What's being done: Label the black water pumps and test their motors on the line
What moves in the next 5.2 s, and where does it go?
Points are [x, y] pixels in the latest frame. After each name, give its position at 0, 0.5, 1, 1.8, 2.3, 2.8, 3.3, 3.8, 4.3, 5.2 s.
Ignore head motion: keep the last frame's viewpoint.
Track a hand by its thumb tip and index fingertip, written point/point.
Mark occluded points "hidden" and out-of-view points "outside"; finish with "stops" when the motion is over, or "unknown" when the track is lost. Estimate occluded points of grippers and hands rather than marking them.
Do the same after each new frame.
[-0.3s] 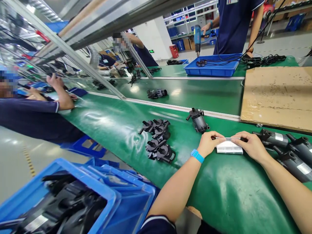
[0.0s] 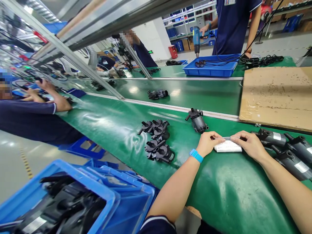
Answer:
black water pump: [199, 124] [199, 124] [199, 124] [224, 159] [263, 207] [277, 227] [291, 225] [274, 212] [254, 201] [249, 203]
small white printed label: hidden [227, 136] [236, 131] [247, 117] outside outside outside outside outside [252, 211]
left hand: [227, 141]/[223, 141] [227, 138]/[221, 141] [226, 137]/[219, 142] [227, 137]/[215, 143] outside/[264, 191] outside/[259, 182] outside/[259, 166] outside/[264, 183] outside/[248, 182] outside/[251, 218]
right hand: [231, 138]/[231, 139] [233, 135]/[232, 136] [240, 131]/[238, 131] [246, 150]/[251, 122] [270, 226]/outside outside outside outside unknown

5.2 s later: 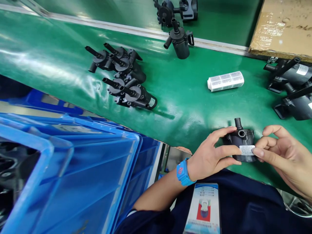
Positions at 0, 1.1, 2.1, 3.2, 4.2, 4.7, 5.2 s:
black water pump: [241, 143] [241, 145] [153, 79] stops
black water pump: [189, 9] [189, 9] [220, 0] hidden hidden outside [249, 137]
black water pump: [166, 12] [166, 12] [166, 12] hidden [206, 45] stops
black water pump: [180, 43] [180, 43] [176, 36] [177, 41] stops
small white printed label: [247, 150] [248, 155] [148, 80] stops
left hand: [240, 167]/[239, 154] [239, 160]/[255, 152] [174, 30]/[174, 16] unknown
right hand: [256, 149]/[261, 136] [273, 142]/[277, 132] [221, 21]/[221, 21] unknown

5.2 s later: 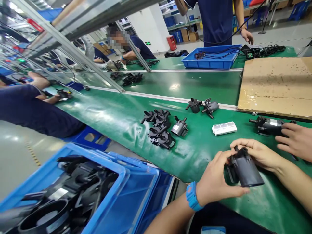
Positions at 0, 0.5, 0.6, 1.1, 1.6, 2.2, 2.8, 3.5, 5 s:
black water pump: [244, 169] [235, 173] [235, 173] [235, 173] [235, 173] [237, 172] [238, 173] [239, 174] [190, 129]
small white printed label: hidden hidden hidden hidden [238, 134] [242, 173] [240, 178] [241, 178] [188, 130]
left hand: [252, 197]/[238, 152] [219, 133]/[213, 120] [220, 131]/[213, 116] [220, 133]/[217, 127] [221, 133]/[217, 125] [241, 202]/[229, 165] [239, 195]/[236, 180] [238, 195]/[238, 182] [204, 148]/[200, 137]

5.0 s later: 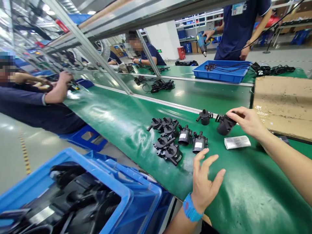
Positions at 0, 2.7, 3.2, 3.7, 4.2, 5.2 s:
black water pump: [226, 124] hidden [258, 207] [258, 207] [258, 207] [262, 208]
small white printed label: hidden hidden hidden hidden [273, 188] [267, 218]
left hand: [220, 170]/[216, 157] [248, 197]/[229, 161] [234, 142]/[222, 125] [234, 147]/[221, 125] [251, 182]/[230, 141] outside/[262, 220]

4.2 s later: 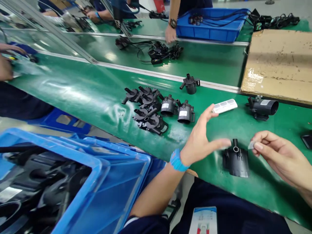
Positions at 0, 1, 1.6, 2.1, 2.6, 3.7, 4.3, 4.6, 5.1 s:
white label sheet: [225, 107] [225, 107] [225, 107] [225, 107] [225, 107] [226, 112] [226, 112] [227, 113] [226, 115]
black water pump: [236, 161] [239, 162] [238, 161] [238, 162] [227, 150] [194, 112] stops
small white printed label: [252, 145] [242, 168] [242, 168] [242, 168] [230, 160] [194, 107] stops
left hand: [231, 143]/[214, 105] [241, 185]/[238, 170] [240, 185]/[238, 172] [239, 182]/[241, 171] [233, 165]/[236, 152] [221, 114]/[223, 109] [222, 114]/[222, 111] [222, 114]/[223, 111] [230, 119]/[225, 109]
right hand: [255, 144]/[252, 140] [246, 170]/[250, 157] [246, 171]/[252, 158] [269, 159]/[271, 155] [271, 150]/[272, 149] [230, 110]/[228, 108] [230, 109]/[230, 112] [234, 110]/[232, 109] [199, 82]/[202, 71]

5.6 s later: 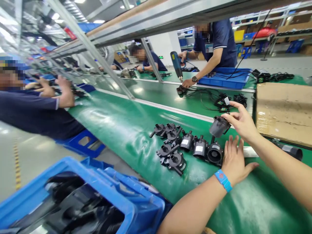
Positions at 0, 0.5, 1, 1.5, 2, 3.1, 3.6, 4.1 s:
black water pump: [220, 127] [310, 205] outside outside outside outside outside [310, 211]
small white printed label: [227, 101] outside outside outside outside outside outside outside
left hand: [260, 167]/[244, 140] outside/[282, 156] outside outside/[296, 165] outside/[287, 158] outside/[294, 166] outside/[290, 162] outside/[309, 174]
right hand: [223, 116]/[228, 103] outside outside outside outside outside unknown

